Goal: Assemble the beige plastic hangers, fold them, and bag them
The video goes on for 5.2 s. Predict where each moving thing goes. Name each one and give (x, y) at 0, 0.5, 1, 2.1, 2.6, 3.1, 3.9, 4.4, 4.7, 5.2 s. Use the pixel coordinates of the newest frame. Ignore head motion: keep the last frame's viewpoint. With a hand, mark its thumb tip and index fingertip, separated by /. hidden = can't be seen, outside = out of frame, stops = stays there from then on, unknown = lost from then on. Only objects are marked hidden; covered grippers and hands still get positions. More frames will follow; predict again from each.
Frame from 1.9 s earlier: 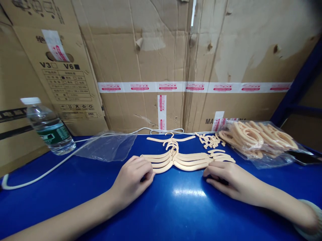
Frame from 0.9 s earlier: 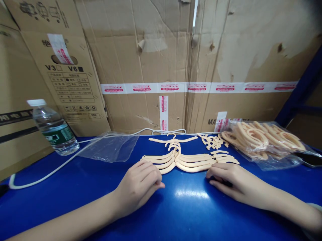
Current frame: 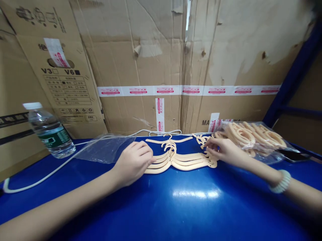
beige plastic hanger: (170, 141) (170, 141) (170, 133) (173, 159) (171, 156) (165, 149) (173, 166) (174, 163) stops
beige hanger end piece: hidden hidden (219, 124) (213, 145) (217, 146) (223, 142) (233, 189) (228, 171) stops
left hand: (153, 156)/(151, 163) (161, 144)/(162, 139) (156, 139)/(156, 137) (155, 167)/(163, 165) (155, 167)/(164, 163) (154, 164)/(159, 159) (157, 174)/(159, 179) (156, 173)/(161, 173) stops
right hand: (207, 148)/(205, 150) (201, 135)/(201, 132) (209, 138)/(210, 137) (205, 158)/(208, 160) (204, 156)/(211, 159) (213, 147)/(211, 147) (207, 185)/(211, 182) (219, 147)/(215, 145) (216, 138)/(206, 138) (210, 142)/(192, 139)

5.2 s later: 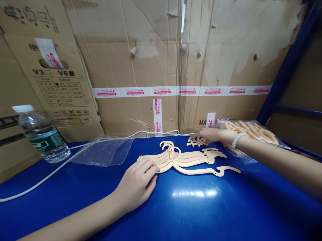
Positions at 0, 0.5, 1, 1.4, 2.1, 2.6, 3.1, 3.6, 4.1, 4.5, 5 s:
beige plastic hanger: (173, 163) (173, 163) (173, 163) (178, 151) (175, 152) stops
beige plastic hanger: (171, 160) (171, 160) (171, 160) (176, 148) stops
beige plastic hanger: (170, 157) (170, 157) (171, 156) (176, 146) stops
beige plastic hanger: (169, 153) (169, 153) (170, 152) (175, 144) stops
beige plastic hanger: (169, 151) (169, 151) (170, 149) (174, 141) stops
beige hanger end piece: (225, 169) (225, 169) (228, 168) (222, 161) (213, 150) (213, 150) (213, 150) (213, 150) (213, 150) (213, 150) (218, 150)
beige hanger end piece: hidden hidden hidden hidden hidden hidden (181, 131) (181, 122) (149, 153) (147, 156) (134, 156)
pile of beige hanger end pieces: (198, 141) (193, 139) (191, 137) stops
left hand: (154, 174)/(160, 175) (155, 174)/(159, 175) (159, 169)/(158, 154) (168, 156)/(165, 145) (168, 167)/(173, 154) (172, 190)/(180, 177) (172, 190)/(179, 178) (169, 180)/(176, 173) (161, 157)/(159, 155) (156, 154)/(158, 157) (153, 158)/(148, 162)
right hand: (207, 142)/(190, 139) (191, 138)/(183, 135) (186, 178)/(182, 156) (188, 154)/(184, 145) (191, 135)/(186, 136) (186, 138)/(178, 139) (184, 132)/(180, 137) (185, 123)/(180, 125) (161, 158)/(156, 159) (181, 161)/(176, 158) (189, 156)/(191, 158)

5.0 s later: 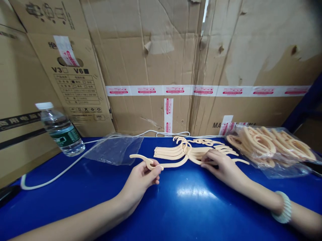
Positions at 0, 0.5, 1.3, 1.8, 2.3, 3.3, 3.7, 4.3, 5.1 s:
beige plastic hanger: (187, 157) (203, 160) (202, 172) (203, 147) (193, 174) (188, 161) stops
beige hanger end piece: (238, 161) hidden hidden (265, 181) (262, 186) hidden hidden hidden hidden
beige hanger end piece: (145, 159) (147, 157) (145, 157) (146, 157) (145, 183) (144, 167) stops
left hand: (166, 165)/(160, 167) (161, 161)/(157, 165) (164, 167)/(153, 171) (175, 188)/(171, 194) (178, 237)/(188, 201) (175, 210)/(182, 187) (175, 209)/(179, 188) (170, 204)/(177, 186) (170, 209)/(178, 189)
right hand: (203, 162)/(204, 165) (213, 166)/(209, 162) (215, 174)/(208, 173) (215, 164)/(208, 156) (210, 182)/(207, 185) (229, 167)/(226, 166) (224, 166)/(227, 169) (224, 166)/(225, 167) (222, 165)/(224, 168)

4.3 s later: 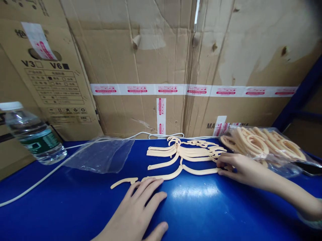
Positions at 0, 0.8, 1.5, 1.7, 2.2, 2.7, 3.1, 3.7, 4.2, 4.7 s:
beige plastic hanger: (179, 154) (179, 154) (179, 154) (179, 154) (179, 154) (179, 154) (179, 154) (179, 154) (180, 155) (187, 144)
beige hanger end piece: hidden hidden hidden hidden hidden (186, 140) (203, 133) (161, 208) (143, 178) (128, 175)
left hand: (160, 219)/(168, 197) (161, 226)/(170, 201) (162, 223)/(171, 200) (163, 224)/(172, 200) (164, 225)/(176, 207) (164, 229)/(177, 214) (163, 229)/(177, 217) (173, 230)/(179, 223) (156, 186)/(142, 179) (151, 173)/(148, 166)
right hand: (219, 170)/(220, 172) (217, 169)/(219, 173) (218, 170)/(219, 173) (218, 168)/(219, 172) (206, 144)/(203, 145) (182, 144)/(182, 140) (201, 135)/(202, 138) (184, 222)/(183, 205) (202, 161)/(200, 163) (209, 161)/(208, 158)

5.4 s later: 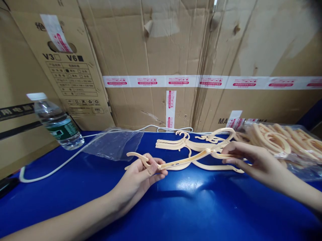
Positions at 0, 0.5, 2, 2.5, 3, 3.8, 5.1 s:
beige plastic hanger: (207, 151) (209, 161) (194, 166) (193, 164) stops
beige hanger end piece: (143, 159) (145, 163) (142, 168) (141, 168) (141, 166) (141, 166) (138, 166)
left hand: (163, 163)/(156, 168) (165, 171)/(156, 174) (178, 230)/(189, 200) (172, 213)/(179, 188) (172, 214)/(178, 186) (172, 212)/(176, 176) (170, 211)/(184, 190)
right hand: (225, 160)/(224, 158) (226, 161)/(224, 160) (224, 178)/(226, 181) (221, 174)/(216, 170) (226, 172)/(218, 166) (228, 166)/(222, 164) (219, 181)/(216, 186)

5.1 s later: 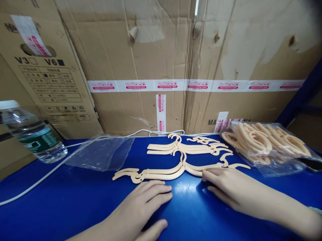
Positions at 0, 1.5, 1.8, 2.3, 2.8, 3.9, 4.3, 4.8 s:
beige plastic hanger: (178, 149) (178, 149) (178, 149) (178, 149) (178, 149) (178, 149) (182, 138) (199, 157)
beige hanger end piece: hidden (198, 139) (198, 139) (196, 137) (199, 129) (132, 176) (119, 172) (125, 166)
left hand: (161, 222)/(175, 198) (159, 219)/(176, 199) (160, 223)/(176, 200) (161, 225)/(176, 201) (162, 224)/(178, 206) (151, 172)/(149, 179) (146, 167)/(141, 173) (146, 168)/(143, 172)
right hand: (210, 184)/(208, 190) (208, 155)/(206, 158) (199, 138)/(198, 139) (191, 138)/(192, 136) (200, 128)/(201, 128) (193, 152)/(191, 151) (199, 150)/(202, 149) (212, 165)/(209, 164)

